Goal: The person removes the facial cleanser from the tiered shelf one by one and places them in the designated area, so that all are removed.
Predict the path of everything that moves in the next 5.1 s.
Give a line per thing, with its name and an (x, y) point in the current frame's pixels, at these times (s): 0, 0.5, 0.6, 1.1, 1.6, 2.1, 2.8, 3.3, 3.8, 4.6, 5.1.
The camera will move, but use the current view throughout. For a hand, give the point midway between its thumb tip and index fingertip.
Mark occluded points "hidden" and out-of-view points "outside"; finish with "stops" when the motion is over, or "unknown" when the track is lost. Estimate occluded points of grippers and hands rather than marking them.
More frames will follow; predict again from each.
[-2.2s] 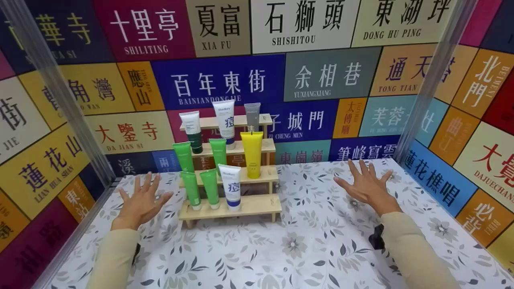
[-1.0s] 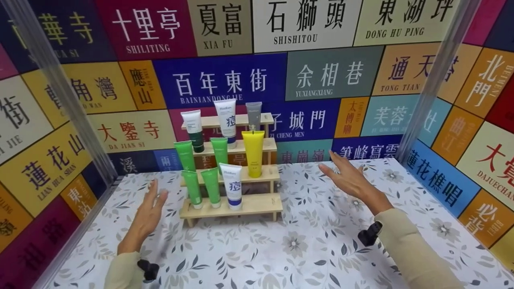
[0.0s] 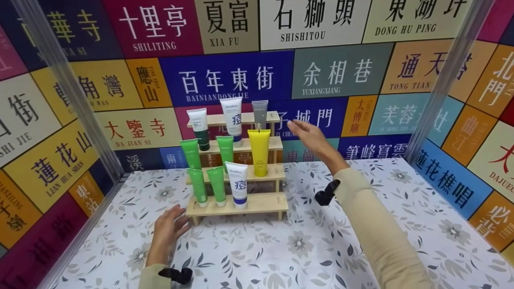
gray tube with white cap: (260, 114) (260, 114) (260, 114) (260, 115) (260, 115) (275, 114) (305, 143) (306, 176) (312, 199) (304, 212) (304, 215)
left hand: (184, 204) (194, 204) stops
right hand: (296, 118) (279, 103) (277, 102) (269, 103) (270, 107) (285, 102) (314, 124) (315, 158) (320, 178) (311, 192) (310, 196)

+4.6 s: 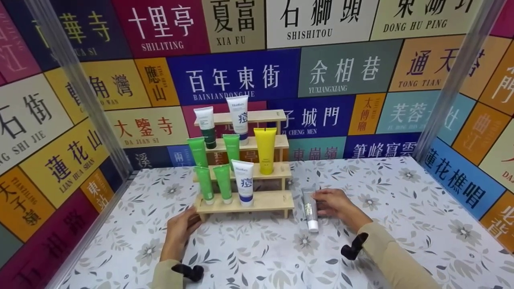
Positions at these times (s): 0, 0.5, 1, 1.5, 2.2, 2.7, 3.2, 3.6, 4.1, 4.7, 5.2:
right hand: (317, 190) (316, 194) (316, 196) (316, 190) (303, 135) (279, 112) (256, 104) (251, 98) (250, 100) (250, 102) (247, 98)

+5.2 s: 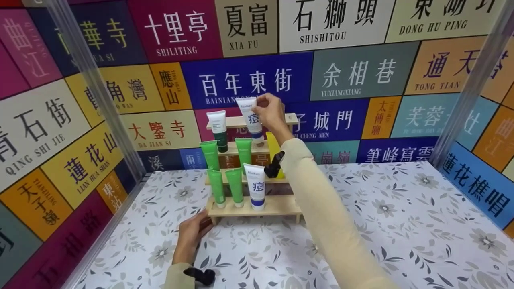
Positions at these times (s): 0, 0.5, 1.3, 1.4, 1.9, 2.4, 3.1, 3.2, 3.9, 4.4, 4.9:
white tube with blue band: (252, 118) (282, 105) (331, 135) (332, 145) (340, 177) (345, 202) (347, 218) stops
right hand: (260, 102) (292, 88) (343, 113) (345, 121) (352, 153) (355, 177) (353, 196) (352, 197) (356, 197) (346, 160) (313, 123)

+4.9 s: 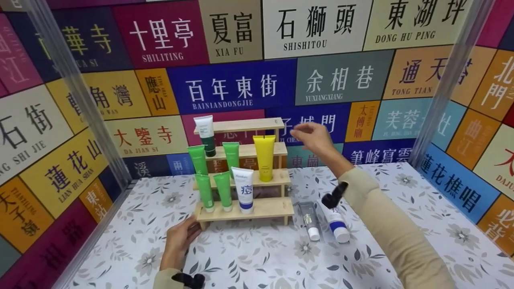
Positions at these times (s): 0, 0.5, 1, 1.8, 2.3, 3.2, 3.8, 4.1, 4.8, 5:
white and dark green tube: (206, 136) (206, 136) (206, 136) (206, 136) (206, 136) (206, 136) (205, 120) (216, 114) (265, 105) (278, 111)
right hand: (297, 127) (262, 104) (225, 109) (215, 112) (214, 113) (213, 118) (210, 100) (222, 95) (277, 84) (291, 90)

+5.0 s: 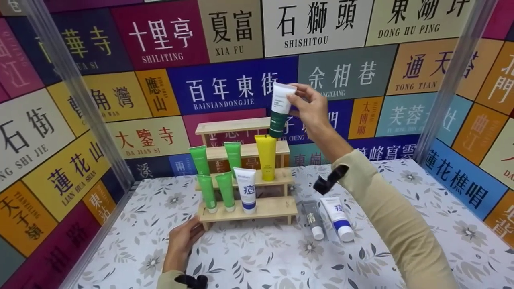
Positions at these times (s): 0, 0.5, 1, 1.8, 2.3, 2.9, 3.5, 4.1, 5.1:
white and dark green tube: (280, 110) (319, 137) (344, 165) (364, 198) (364, 214) stops
right hand: (292, 88) (332, 114) (359, 144) (371, 175) (366, 189) (367, 196) (363, 188) (329, 167) (279, 153)

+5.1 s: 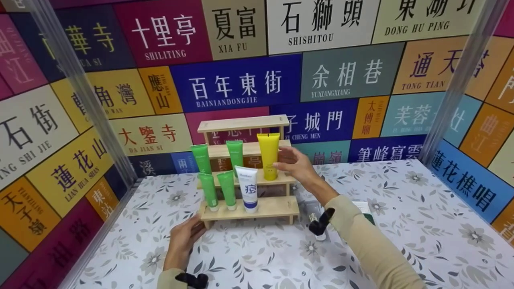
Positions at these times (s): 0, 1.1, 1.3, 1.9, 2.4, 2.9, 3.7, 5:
yellow tube: (269, 156) (289, 159) (300, 163) (347, 177) (378, 192) (389, 213) (385, 216) (391, 225)
right hand: (282, 152) (295, 157) (307, 161) (355, 172) (386, 185) (398, 204) (392, 205) (353, 176)

